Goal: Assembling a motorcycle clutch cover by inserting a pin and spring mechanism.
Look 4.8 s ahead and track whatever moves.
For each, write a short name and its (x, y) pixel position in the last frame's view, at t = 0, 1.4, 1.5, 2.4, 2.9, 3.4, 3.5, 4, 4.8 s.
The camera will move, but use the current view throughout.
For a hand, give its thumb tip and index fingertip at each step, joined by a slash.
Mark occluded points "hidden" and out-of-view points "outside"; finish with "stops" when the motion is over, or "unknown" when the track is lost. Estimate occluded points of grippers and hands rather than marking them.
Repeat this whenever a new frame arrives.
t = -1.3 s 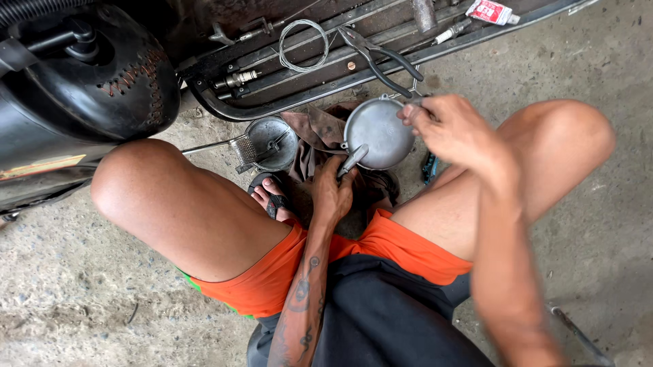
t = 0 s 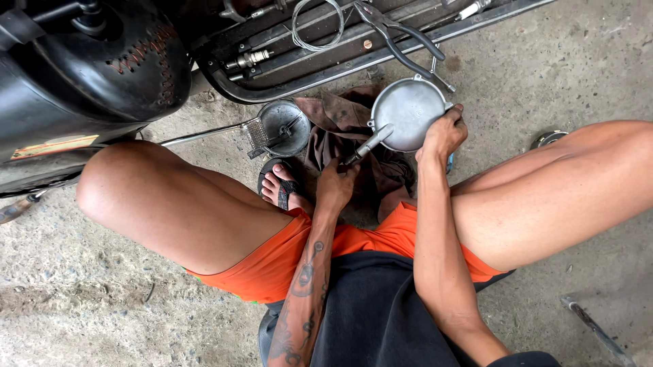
left hand: (354, 159)/(347, 156) (341, 167)/(334, 150) (350, 170)/(337, 152) (347, 156)/(346, 160) (339, 152)/(332, 152) (353, 163)/(342, 149) (357, 161)/(345, 153) (359, 162)/(351, 155) (359, 159)/(354, 148)

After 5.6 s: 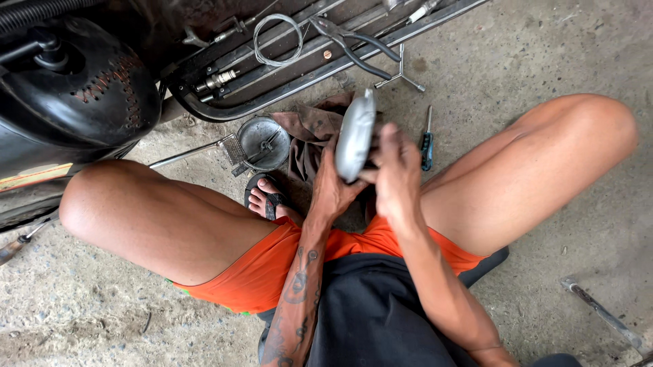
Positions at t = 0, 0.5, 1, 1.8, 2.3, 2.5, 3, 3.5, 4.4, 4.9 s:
round silver clutch cover: (356, 138) (304, 81) outside outside outside outside (281, 3) outside outside outside
bent steel clutch lever shaft: (337, 167) (331, 160) (319, 145) (313, 128) (315, 135) (323, 142) (312, 147) (308, 150) (299, 150) (287, 156)
small steel coil spring: hidden (424, 129) (357, 140) (351, 130) (349, 134) (344, 135) (332, 137) (325, 139) (321, 142) (336, 137)
left hand: (370, 178)/(336, 134) (341, 134)/(326, 105) (321, 17)/(314, 26) (306, 35)/(312, 49) (301, 43)/(310, 59) (309, 59)/(317, 77) (331, 78)/(324, 84) (329, 76)/(314, 74) (255, 65)/(309, 28) (187, 55)/(292, 24)
right hand: (393, 128)/(369, 131) (404, 129)/(381, 151) (318, 166)/(329, 129) (338, 150)/(329, 157) (347, 159)/(317, 137) (353, 138)/(316, 148) (326, 155)/(316, 152) (320, 161)/(308, 157) (301, 191)/(296, 153) (348, 144)/(316, 158)

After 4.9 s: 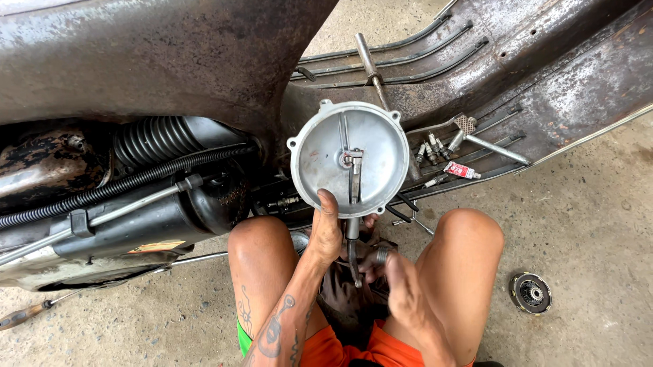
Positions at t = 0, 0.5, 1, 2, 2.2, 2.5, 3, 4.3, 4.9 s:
round silver clutch cover: (350, 159) (340, 154) (354, 155) (344, 155) (337, 146) (352, 142) (339, 153) (345, 133) (344, 135)
bent steel clutch lever shaft: (353, 262) (344, 262) (349, 246) (356, 243) (363, 248) (369, 248) (372, 225) (344, 223) (344, 223)
small steel coil spring: (383, 256) (412, 193) (399, 205) (384, 211) (377, 215) (389, 213) (369, 230) (355, 197) (350, 204)
left hand: (319, 197)/(366, 186) (315, 179)/(365, 204) (326, 179)/(357, 189) (312, 168)/(346, 179) (317, 166)/(341, 163) (339, 168)/(349, 161) (372, 184)/(361, 172) (333, 177)/(334, 168) (330, 177)/(333, 166)
right hand: (393, 262)/(364, 269) (424, 198)/(414, 206) (413, 204)/(402, 208) (392, 198)/(380, 222) (365, 212)/(365, 230) (366, 226)/(392, 227) (365, 231)/(374, 232) (363, 191)/(356, 198) (357, 198)/(353, 206)

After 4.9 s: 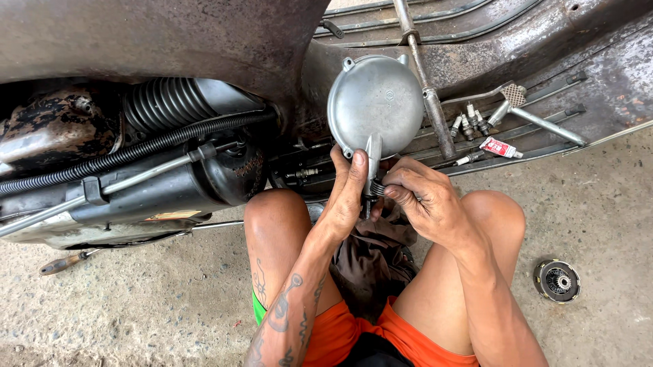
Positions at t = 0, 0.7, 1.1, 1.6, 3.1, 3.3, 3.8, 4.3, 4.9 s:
round silver clutch cover: (375, 106) (372, 105) (371, 104) (373, 106) (372, 109) (369, 108) (370, 98) (368, 98) (363, 96)
bent steel clutch lever shaft: (368, 207) (366, 205) (365, 204) (366, 205) (365, 203) (367, 203) (368, 184) (365, 189) (362, 187)
small steel coil spring: (377, 189) (377, 191) (376, 190) (376, 192) (375, 193) (373, 195) (372, 196) (371, 199) (366, 197)
left hand: (357, 156)/(359, 141) (360, 153)/(356, 137) (361, 155)/(356, 139) (360, 155)/(357, 141) (363, 152)/(352, 142) (369, 153)/(352, 141) (362, 157)/(353, 140) (361, 153)/(357, 137) (366, 156)/(348, 134)
right hand: (386, 183)/(380, 191) (385, 184)/(381, 195) (384, 184)/(380, 194) (386, 183)/(377, 193) (381, 189)/(375, 198) (379, 191)/(378, 200) (381, 192)/(371, 194) (375, 198)/(372, 199) (368, 194)/(373, 202)

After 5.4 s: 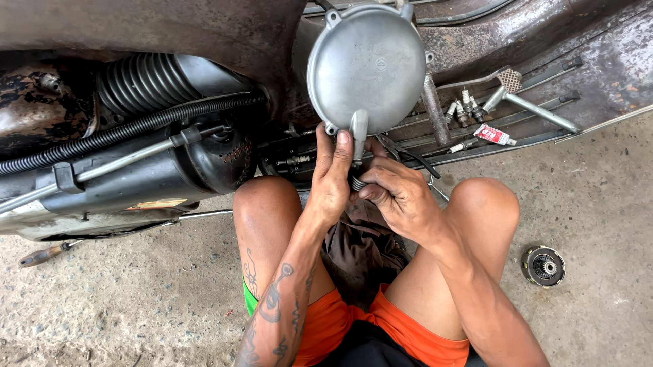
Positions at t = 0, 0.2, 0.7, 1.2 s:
round silver clutch cover: (366, 70) (365, 79) (363, 78) (390, 98)
left hand: (347, 135)/(352, 120) (350, 136)/(347, 126) (365, 137)/(347, 121) (350, 131)/(345, 105)
right hand: (361, 187)/(360, 191) (364, 187)/(365, 194) (367, 181)/(366, 187) (375, 177)/(370, 188)

